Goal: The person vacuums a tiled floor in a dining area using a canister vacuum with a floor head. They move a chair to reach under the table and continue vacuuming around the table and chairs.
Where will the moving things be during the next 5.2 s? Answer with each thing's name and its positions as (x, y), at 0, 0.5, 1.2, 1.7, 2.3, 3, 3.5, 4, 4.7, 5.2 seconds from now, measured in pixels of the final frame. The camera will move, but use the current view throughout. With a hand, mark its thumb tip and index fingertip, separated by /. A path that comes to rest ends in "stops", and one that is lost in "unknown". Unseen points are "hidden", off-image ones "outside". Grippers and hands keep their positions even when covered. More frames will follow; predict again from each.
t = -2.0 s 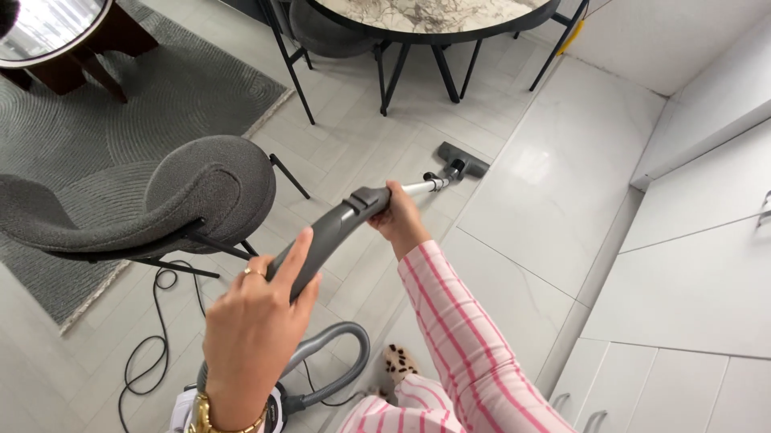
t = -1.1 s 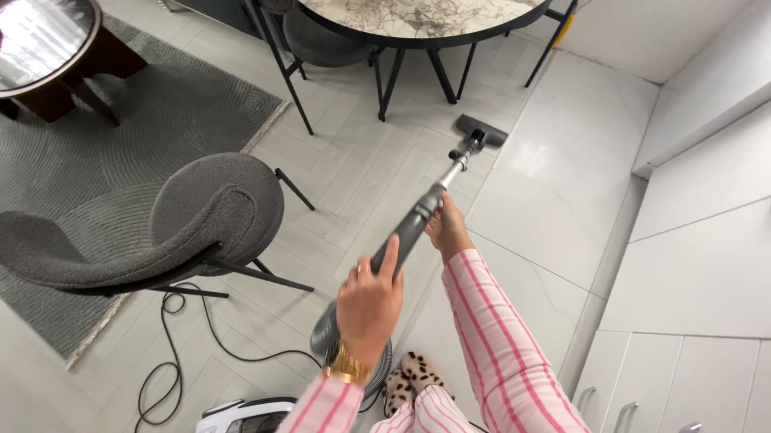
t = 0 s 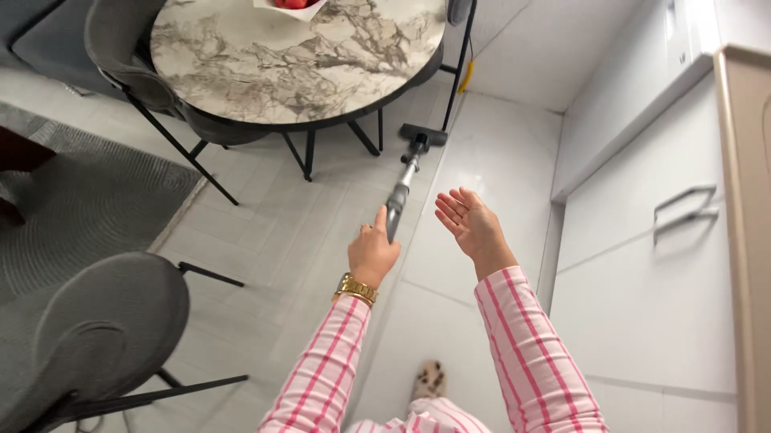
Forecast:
vacuum wand with floor head and hose: (401, 190) (432, 181) (425, 173) (404, 176) (408, 180) (389, 222) (384, 226) (368, 233) (356, 256) (328, 266)
gray upholstered chair with black legs: (460, 30) (460, 30) (460, 30) (460, 30) (460, 30) (441, 2) (447, 3) (458, 19) (474, 35) (491, 70)
left hand: (394, 242)/(383, 208) (448, 209)/(432, 223) (443, 194)/(412, 218) (397, 207)/(388, 217) (405, 189)/(389, 208) (390, 257)/(373, 256) (383, 258)/(362, 263) (360, 268)/(343, 272) (345, 296)/(321, 295) (309, 305)/(283, 302)
right hand: (465, 188)/(453, 194) (491, 111)/(479, 121) (467, 48)/(459, 61) (465, 22)/(465, 10) (475, 31)/(456, 7) (461, 13)/outside (459, 6)/outside (475, 15)/(482, 4) (504, 36)/(507, 21) (531, 78)/(535, 64)

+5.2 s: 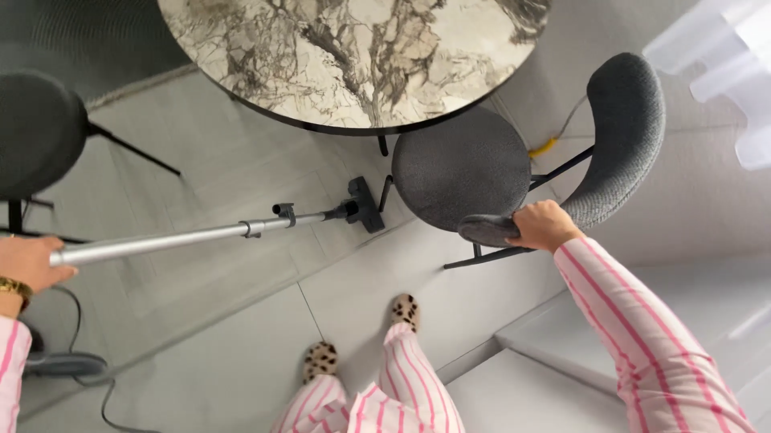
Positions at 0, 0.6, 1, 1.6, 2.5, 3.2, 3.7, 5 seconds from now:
vacuum wand with floor head and hose: (157, 243) (146, 237) (199, 246) (320, 222) (227, 204) (151, 229) (292, 228) (225, 270)
gray upholstered chair with black legs: (524, 178) (556, 292) (543, 301) stops
left hand: (78, 271)/(58, 250) (75, 248)/(52, 244) (166, 258)/(158, 254) (293, 231)/(294, 231) (28, 236)/(27, 201) outside (184, 275)/(188, 238) (76, 389)/(83, 334)
right hand: (505, 240)/(527, 227) (547, 397)/(559, 384) (412, 330)/(429, 319) (306, 215)/(306, 228) (276, 195)/(284, 200) (228, 213)/(241, 218) (332, 213)/(339, 218) (265, 247)/(264, 258)

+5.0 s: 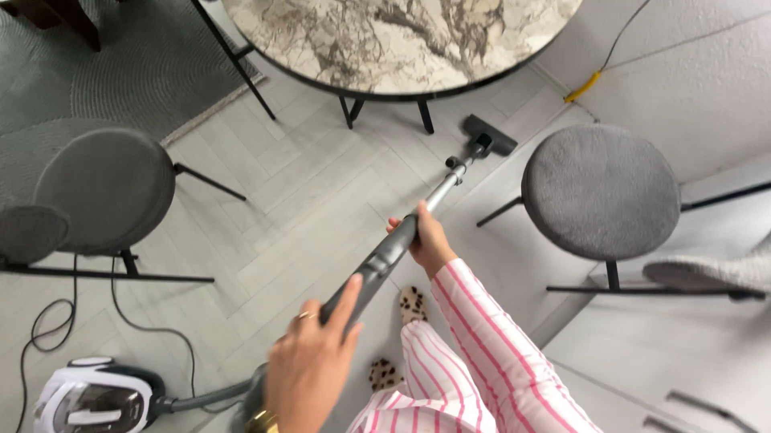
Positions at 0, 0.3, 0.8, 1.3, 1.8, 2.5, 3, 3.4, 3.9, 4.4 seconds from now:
vacuum wand with floor head and hose: (416, 218) (445, 238) (524, 203) (604, 150) (591, 163) (563, 154) (568, 153) (574, 166) (543, 117) (527, 168)
white and lilac vacuum canister: (96, 401) (96, 401) (96, 401) (150, 403) (205, 385) (179, 355) stops
left hand: (360, 332)/(355, 279) (414, 330)/(398, 279) (490, 355)/(463, 292) (468, 360)/(459, 348) (485, 360)/(483, 331) (484, 361)/(492, 355) (511, 248)/(513, 239) (539, 204)/(542, 202) (553, 166)/(519, 162) (538, 180)/(507, 186)
right hand: (422, 201)/(413, 218) (422, 269)/(404, 277) (513, 202)/(503, 218) (613, 154)/(600, 178) (593, 230)/(610, 212) (600, 233)/(591, 209) (551, 204)/(559, 192) (550, 215)/(559, 202) (524, 171)/(538, 146) (505, 230)/(526, 204)

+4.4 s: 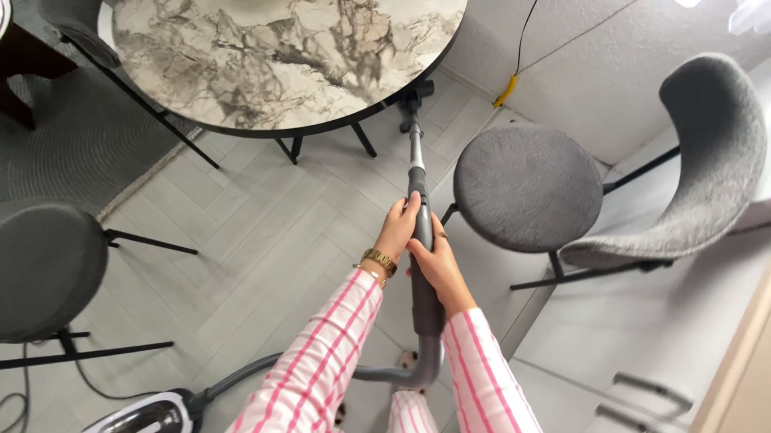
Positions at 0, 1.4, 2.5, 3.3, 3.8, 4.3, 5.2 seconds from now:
vacuum wand with floor head and hose: (417, 178) outside (173, 363) (199, 211) (202, 305) (185, 371) outside
left hand: (423, 189)/(410, 199) (380, 417)/(381, 408) (198, 390)/(216, 363) (123, 366)/(144, 355) (109, 417)/(127, 408) outside outside
right hand: (403, 242)/(426, 213) outside outside/(229, 403) (179, 266)/(228, 242) (190, 397)/(224, 357) outside/(220, 419) outside

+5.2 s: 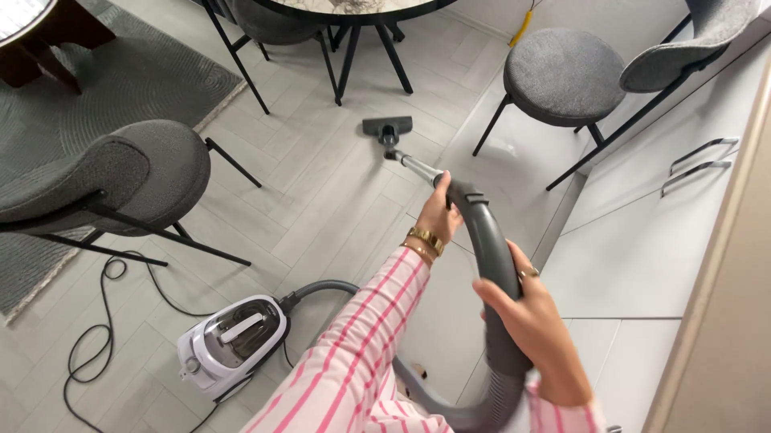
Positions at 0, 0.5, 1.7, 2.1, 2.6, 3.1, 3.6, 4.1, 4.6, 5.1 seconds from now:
vacuum wand with floor head and hose: (443, 183) (439, 185) (377, 108) (367, 93) (358, 70) (374, 121) (387, 180) (344, 201) (293, 143) (238, 53)
left hand: (447, 172)/(465, 181) (453, 175)/(468, 186) (390, 161)/(392, 153) (348, 175)/(353, 172) (340, 152)/(345, 152) (396, 189)/(400, 196) (413, 169)/(427, 196) (384, 197)/(392, 214) (316, 144)/(330, 158) (189, 189)/(201, 186)
right hand: (478, 283)/(490, 246) (502, 296)/(513, 241) (384, 175)/(403, 153) (397, 165)/(403, 128) (373, 128)/(388, 104) (389, 192)/(406, 159) (420, 287)/(432, 217) (397, 307)/(402, 236) (313, 227)/(337, 200) (239, 110)/(267, 101)

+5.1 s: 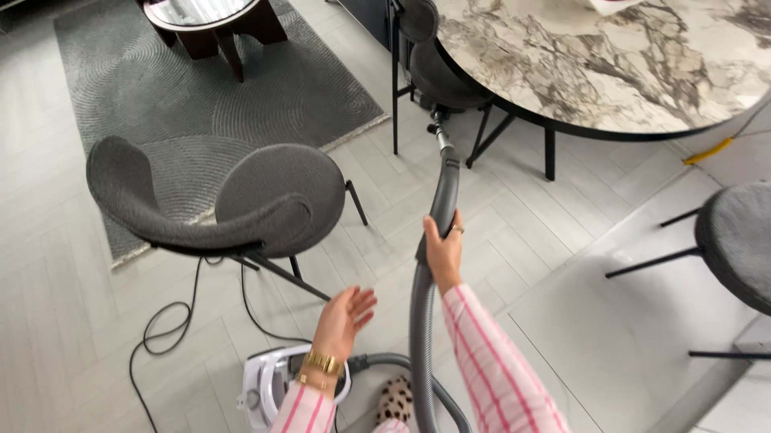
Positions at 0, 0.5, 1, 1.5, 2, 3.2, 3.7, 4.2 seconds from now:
vacuum wand with floor head and hose: (449, 158) (448, 137) (452, 207) (481, 315) (534, 408) (534, 381) (470, 321) (409, 261)
left hand: (351, 290)/(361, 287) (347, 296)/(353, 300) (427, 304)/(427, 305) (478, 346)/(479, 356) (553, 420)/outside (589, 393)/outside (515, 366)/(516, 373) (420, 349)/(416, 353)
right hand: (428, 219)/(454, 209) (442, 197)/(466, 188) (435, 302)/(452, 295) outside/(516, 426) outside outside outside/(575, 406) (465, 335)/(476, 296)

